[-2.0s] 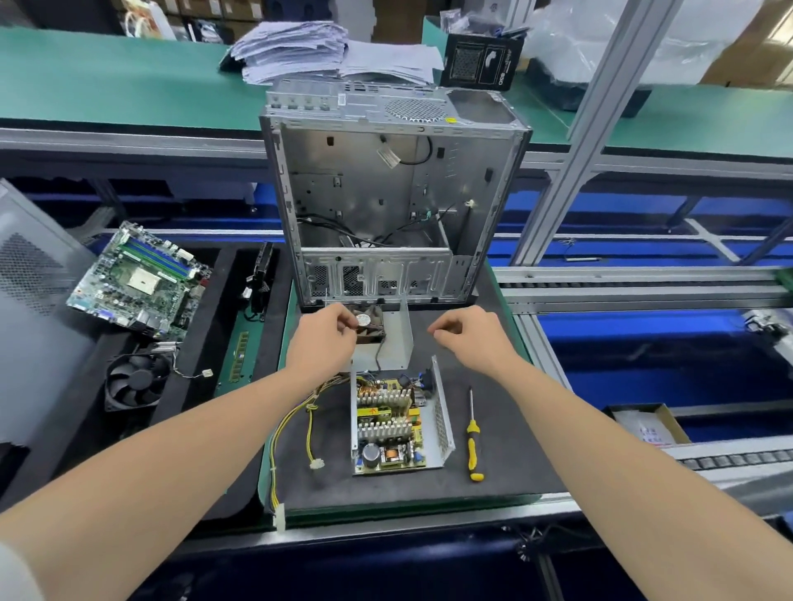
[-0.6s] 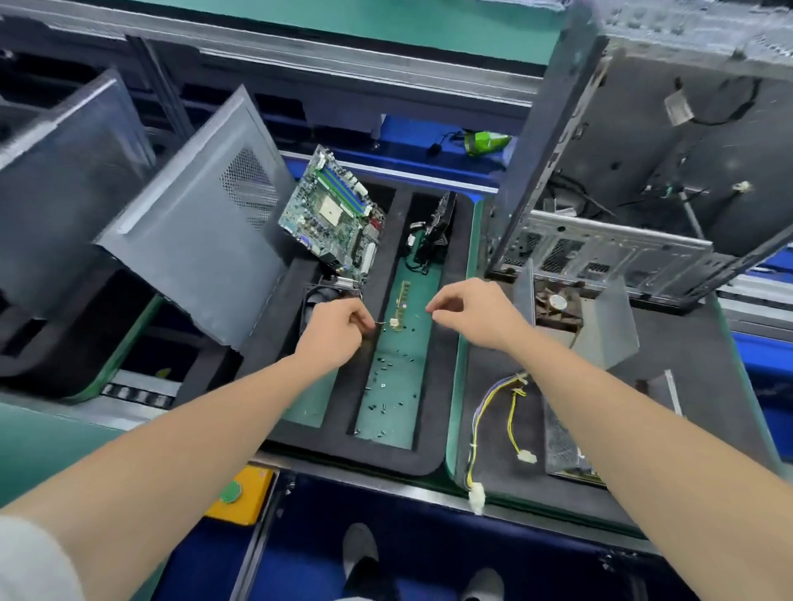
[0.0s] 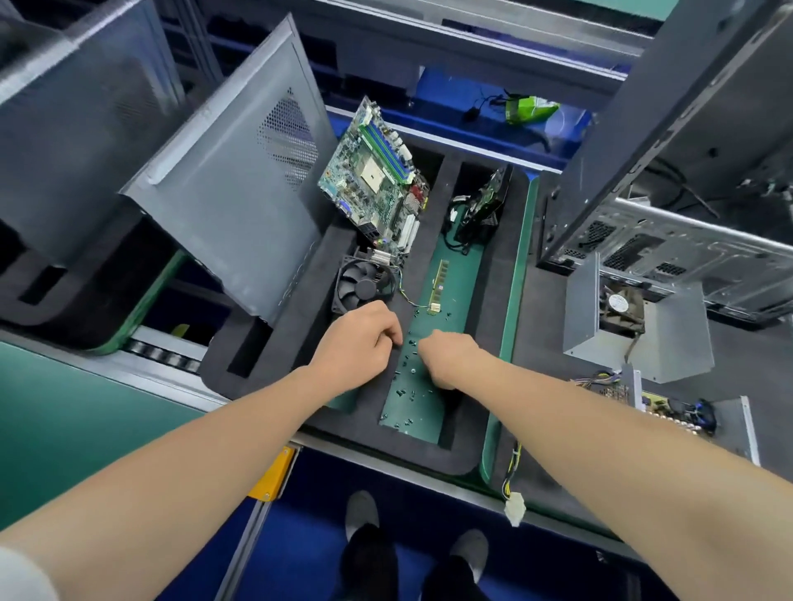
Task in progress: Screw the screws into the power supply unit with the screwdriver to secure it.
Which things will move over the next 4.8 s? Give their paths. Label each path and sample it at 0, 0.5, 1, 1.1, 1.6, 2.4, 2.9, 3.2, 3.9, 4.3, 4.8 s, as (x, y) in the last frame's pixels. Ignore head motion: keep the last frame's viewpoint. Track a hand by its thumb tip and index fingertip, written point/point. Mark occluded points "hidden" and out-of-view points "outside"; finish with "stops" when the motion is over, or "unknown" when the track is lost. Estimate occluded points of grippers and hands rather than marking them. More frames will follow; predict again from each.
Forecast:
small screw: hidden hidden hidden hidden hidden hidden hidden hidden hidden (468, 240) (661, 272)
left hand: (376, 337)/(393, 343) (372, 332)/(389, 338) (442, 297)/(455, 298) (458, 299)/(469, 301) (365, 276)/(391, 271) (382, 269)/(406, 266) (395, 262)/(419, 258) (370, 255)/(399, 254) (346, 254)/(371, 251) (457, 244)/(462, 240) (659, 270)/(663, 271)
right hand: (446, 364)/(435, 363) (419, 364)/(430, 356) (474, 312)/(478, 325) (488, 307)/(490, 316) (470, 329)/(463, 338) (496, 290)/(504, 298) (478, 304)/(472, 313) (459, 300)/(455, 304) (447, 296)/(448, 295) (475, 241)/(475, 254) (660, 267)/(645, 276)

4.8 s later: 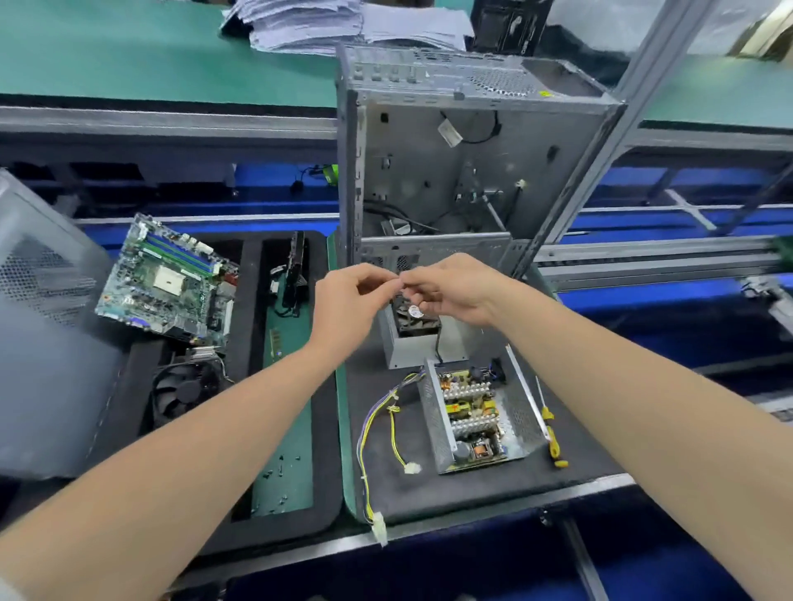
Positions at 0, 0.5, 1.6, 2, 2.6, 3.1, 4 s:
yellow and black screwdriver: (549, 424) (549, 424) (549, 342) (551, 343) (563, 309) (569, 310) (556, 338)
small screw: (403, 284) hidden (494, 321) (490, 322) (493, 330) (513, 339) hidden
left hand: (398, 284)/(400, 283) (495, 312)/(498, 318) (488, 325)/(491, 322) (485, 324)/(488, 325) (483, 329)/(489, 332) (477, 329)/(489, 332) (495, 368)/(487, 369)
right hand: (402, 281)/(399, 290) (544, 367)/(562, 377) (537, 338)/(532, 343) (531, 344)/(538, 341) (568, 293)/(570, 297) (573, 290)/(577, 293) (542, 326)/(551, 323)

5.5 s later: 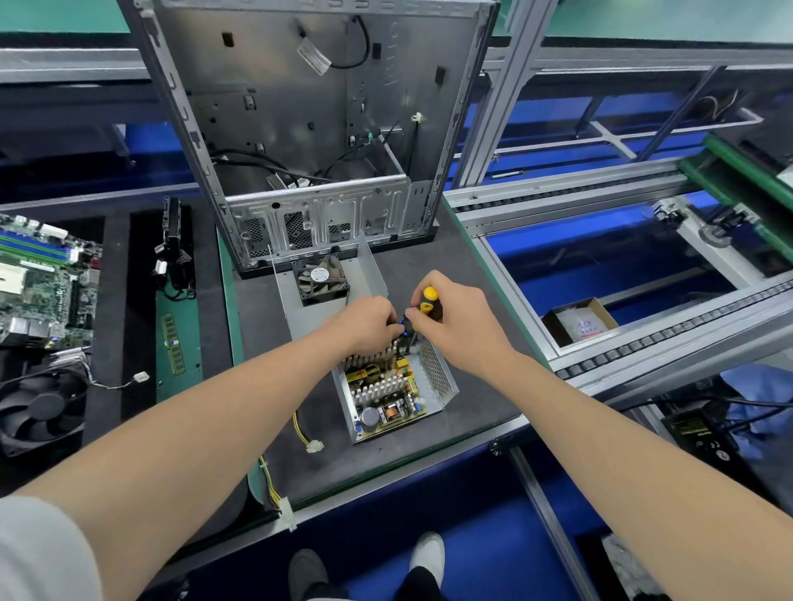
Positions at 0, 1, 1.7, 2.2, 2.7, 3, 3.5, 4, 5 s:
yellow and black screwdriver: (425, 310) (412, 324) (409, 319) (411, 324) (411, 321) (415, 326) (411, 317) (408, 326) hidden
right hand: (410, 310)/(418, 305) (408, 310)/(406, 305) (424, 314)/(407, 317) (387, 291)/(432, 303) (409, 318)/(415, 312) (411, 291)/(434, 301) (403, 319)/(422, 309) (417, 328)/(411, 317) (405, 312)/(420, 309)

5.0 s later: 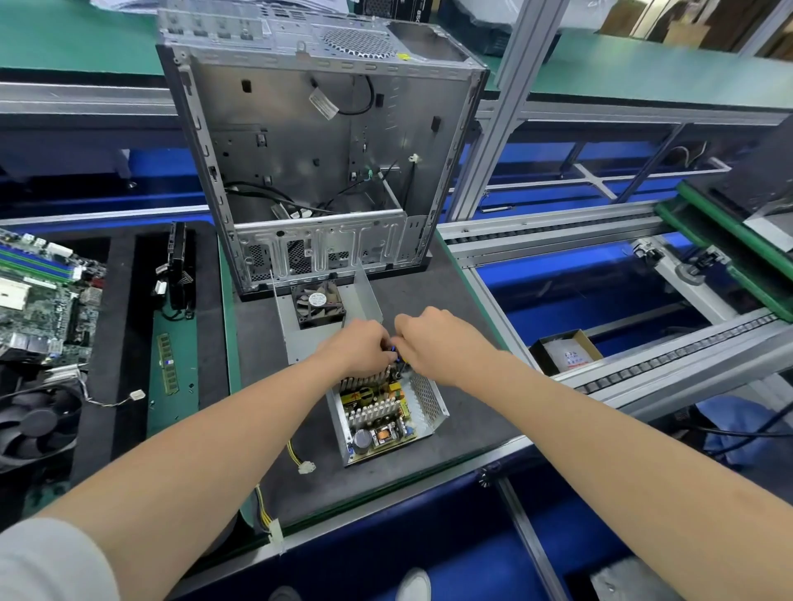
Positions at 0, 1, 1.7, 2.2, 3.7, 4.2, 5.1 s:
yellow and black screwdriver: hidden (407, 337) (412, 337) (356, 274) (249, 405) (241, 375) (241, 375)
left hand: (393, 353)/(384, 362) (390, 351)/(378, 364) (379, 336)/(393, 340) (247, 303)/(274, 297) (61, 430)/(100, 424) (44, 466)/(66, 477) (99, 434)/(111, 425)
right hand: (399, 337)/(413, 335) (392, 333)/(412, 329) (410, 308)/(421, 318) (365, 275)/(357, 283) (247, 361)/(246, 353) (171, 462)/(174, 458) (137, 438)/(148, 436)

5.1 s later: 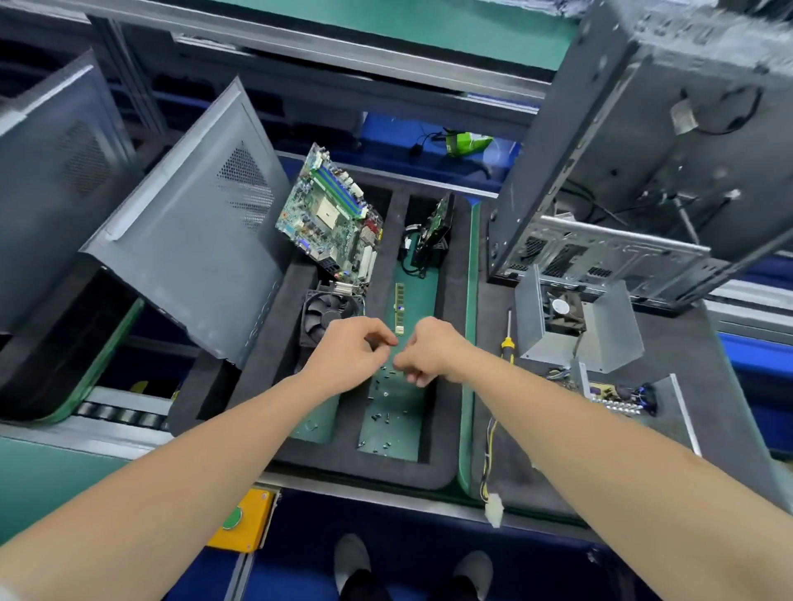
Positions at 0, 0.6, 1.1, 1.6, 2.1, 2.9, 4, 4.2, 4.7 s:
yellow and black screwdriver: (508, 346) (508, 346) (514, 328) (520, 309) (688, 341) (777, 384) (726, 383) stops
open power supply unit with cables: (629, 409) (629, 409) (629, 409) (629, 409) (629, 409) (629, 409) (629, 409) (626, 439) (621, 437)
small screw: hidden (477, 309) (477, 287) (476, 265) (614, 293) (719, 339) (691, 331) (686, 331) (681, 330)
left hand: (384, 352)/(396, 349) (471, 314)/(474, 311) (443, 313)/(438, 306) (465, 266)/(466, 264) (615, 294)/(608, 292) (731, 336)/(719, 344) (577, 355)/(563, 370) (580, 359)/(571, 380) (569, 356)/(570, 364)
right hand: (402, 366)/(408, 368) (475, 311)/(473, 323) (512, 353)/(507, 330) (518, 321)/(500, 305) (668, 351)/(657, 351) (766, 395)/(735, 357) (708, 390)/(698, 369) (702, 386)/(691, 364) (707, 389)/(690, 365)

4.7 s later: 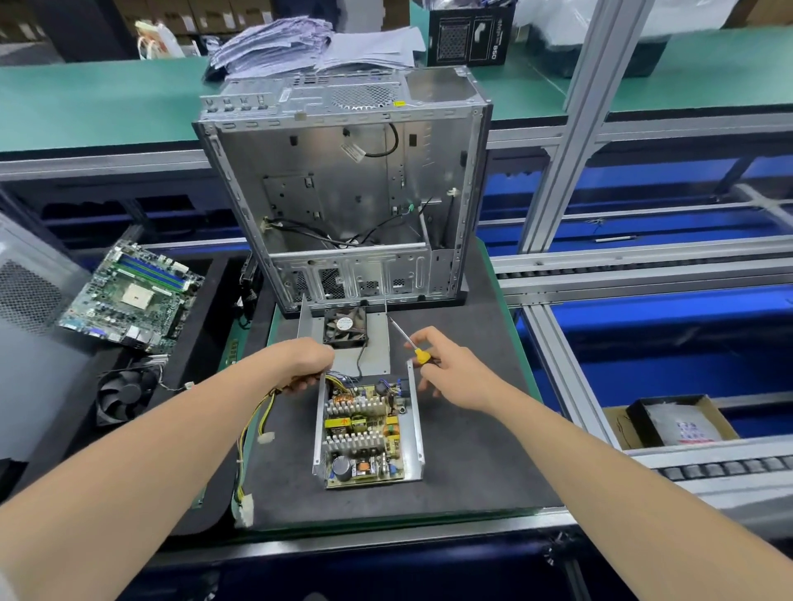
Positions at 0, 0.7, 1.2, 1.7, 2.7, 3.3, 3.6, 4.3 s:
yellow and black screwdriver: (423, 356) (424, 358) (421, 353) (426, 353) (366, 325) (315, 326) (311, 326) (341, 324)
open power supply unit with cables: (367, 430) (368, 429) (369, 431) (368, 431) (338, 427) (306, 429) (298, 424) (303, 422)
small screw: (392, 320) (394, 321) (389, 318) (406, 309) (336, 288) (286, 292) (281, 287) (303, 297)
left hand: (317, 369)/(314, 376) (315, 362)/(319, 377) (322, 354)/(328, 360) (342, 377)/(348, 375) (307, 396)/(317, 393) (293, 400)/(295, 412) (297, 366)/(315, 368) (301, 364)/(318, 369)
right hand: (427, 365)/(409, 348) (403, 378)/(415, 356) (405, 381)/(414, 358) (404, 379)/(420, 360) (333, 360)/(357, 330) (280, 357)/(316, 332) (281, 350)/(307, 334) (337, 324)/(334, 333)

